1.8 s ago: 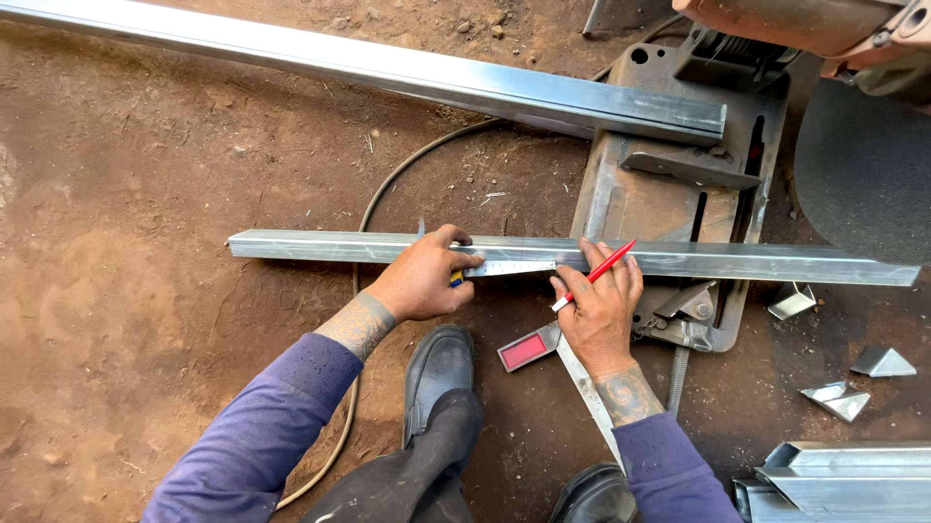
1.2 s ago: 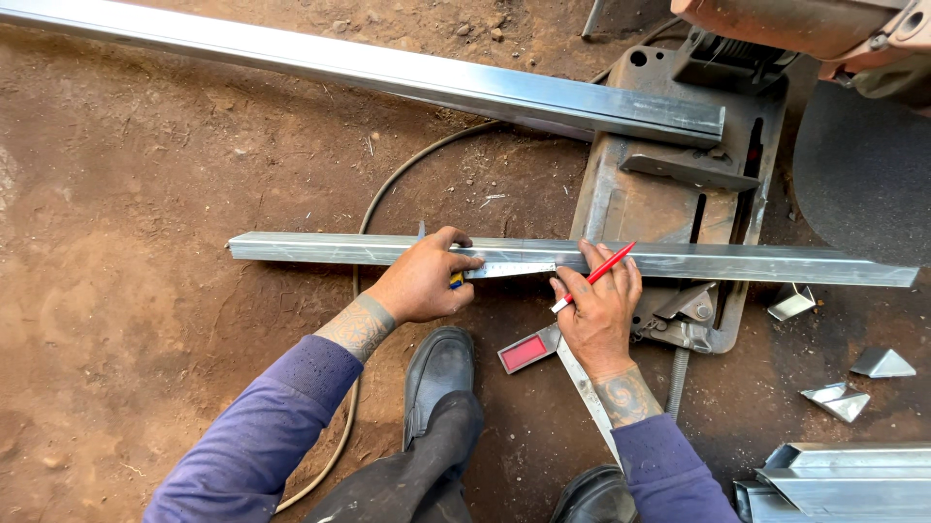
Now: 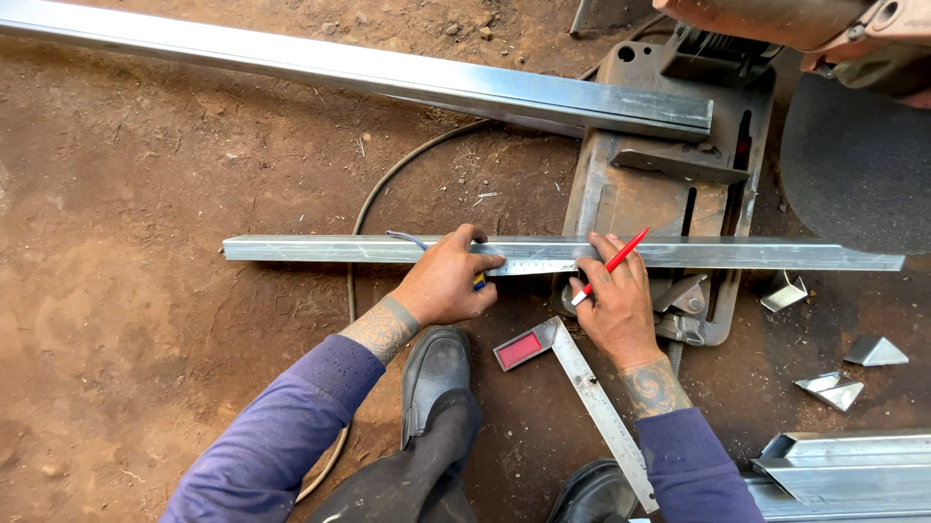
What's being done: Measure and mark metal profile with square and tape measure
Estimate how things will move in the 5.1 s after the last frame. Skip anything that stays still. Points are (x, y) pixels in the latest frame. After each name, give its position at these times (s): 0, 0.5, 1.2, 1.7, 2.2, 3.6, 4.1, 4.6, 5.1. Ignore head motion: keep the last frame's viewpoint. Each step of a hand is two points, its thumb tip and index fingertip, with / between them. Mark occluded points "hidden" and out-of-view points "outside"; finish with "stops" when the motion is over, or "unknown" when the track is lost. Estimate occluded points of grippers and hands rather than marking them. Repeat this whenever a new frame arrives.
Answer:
red marker with white end: (611, 266) (612, 266) (622, 263) (623, 262) (648, 264) (633, 257) (624, 260) (617, 258) (612, 259)
right hand: (574, 277)/(578, 261) (574, 273)/(579, 263) (587, 269)/(585, 259) (590, 270)/(586, 259) (611, 263)/(605, 250) (613, 254)/(611, 243) (604, 262)/(602, 250) (594, 262)/(594, 252) (592, 262)/(592, 253)

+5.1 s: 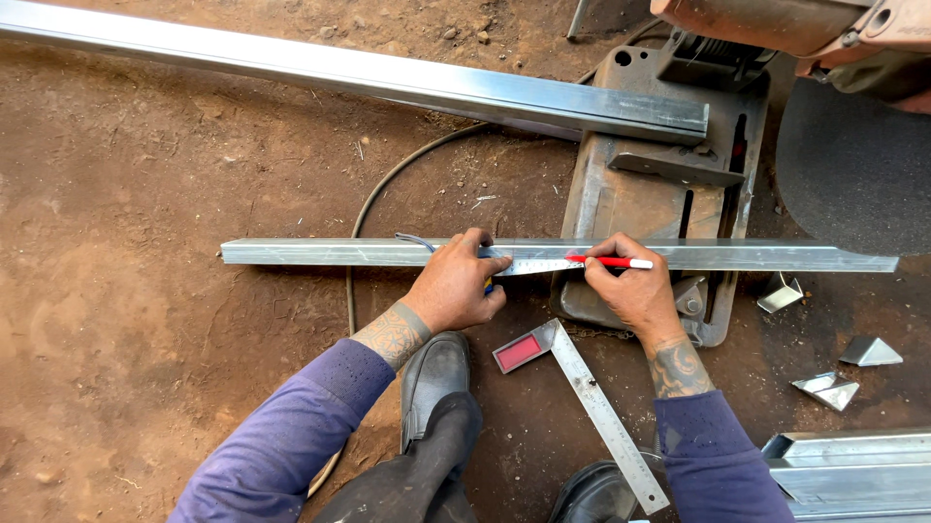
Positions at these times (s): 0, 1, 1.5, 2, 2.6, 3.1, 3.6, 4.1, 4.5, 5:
short galvanized metal profile: (560, 253) (561, 256) (561, 255) (562, 255) (561, 256) (558, 254) (532, 257) stops
yellow and blue tape measure: (495, 275) (497, 278) (497, 278) (498, 277) (498, 278) (496, 276) (470, 275) (498, 277) (508, 274) (535, 268)
red marker with white end: (610, 261) (632, 259) (628, 265) (627, 265) (642, 252) (639, 248) (616, 251) (616, 254) stops
left hand: (497, 293)/(509, 262) (498, 292)/(509, 262) (497, 293)/(511, 262) (497, 293)/(510, 263) (497, 292)/(510, 263) (494, 292)/(509, 262) (469, 287)/(486, 263) (498, 292)/(514, 265) (510, 289)/(520, 262) (522, 296)/(535, 260)
right hand: (589, 264)/(590, 256) (613, 254)/(609, 247) (606, 267)/(606, 260) (606, 267)/(606, 261) (629, 255)/(621, 238) (624, 275)/(622, 242) (602, 279)/(601, 246) (607, 286)/(596, 248) (594, 279)/(594, 269) (599, 277)/(598, 267)

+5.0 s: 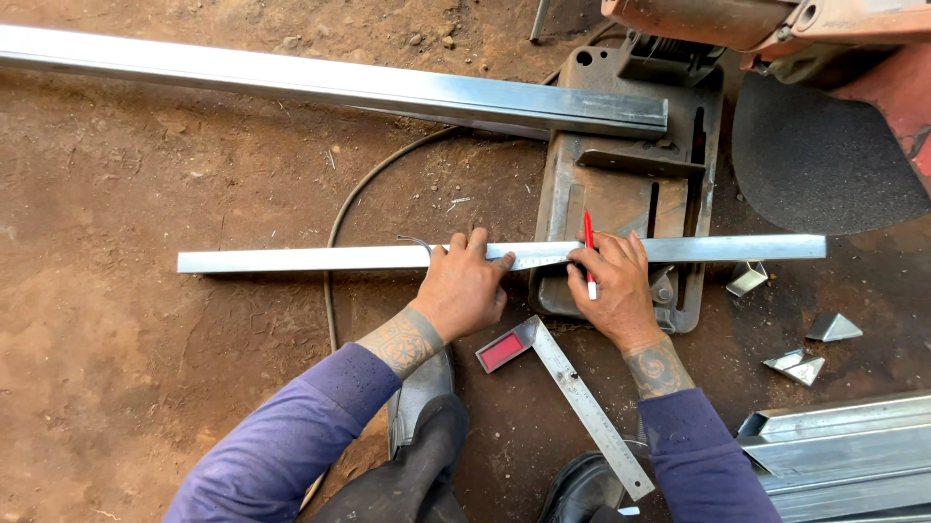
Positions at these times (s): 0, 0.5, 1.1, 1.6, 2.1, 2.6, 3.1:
red marker with white end: (589, 253) (613, 236) (607, 240) (602, 244) (601, 242) (599, 243) (623, 242)
right hand: (572, 270)/(570, 261) (593, 254)/(596, 222) (589, 244)/(586, 235) (581, 248)/(577, 239) (581, 250)/(579, 241) (580, 251)/(576, 245) (602, 245)/(599, 238)

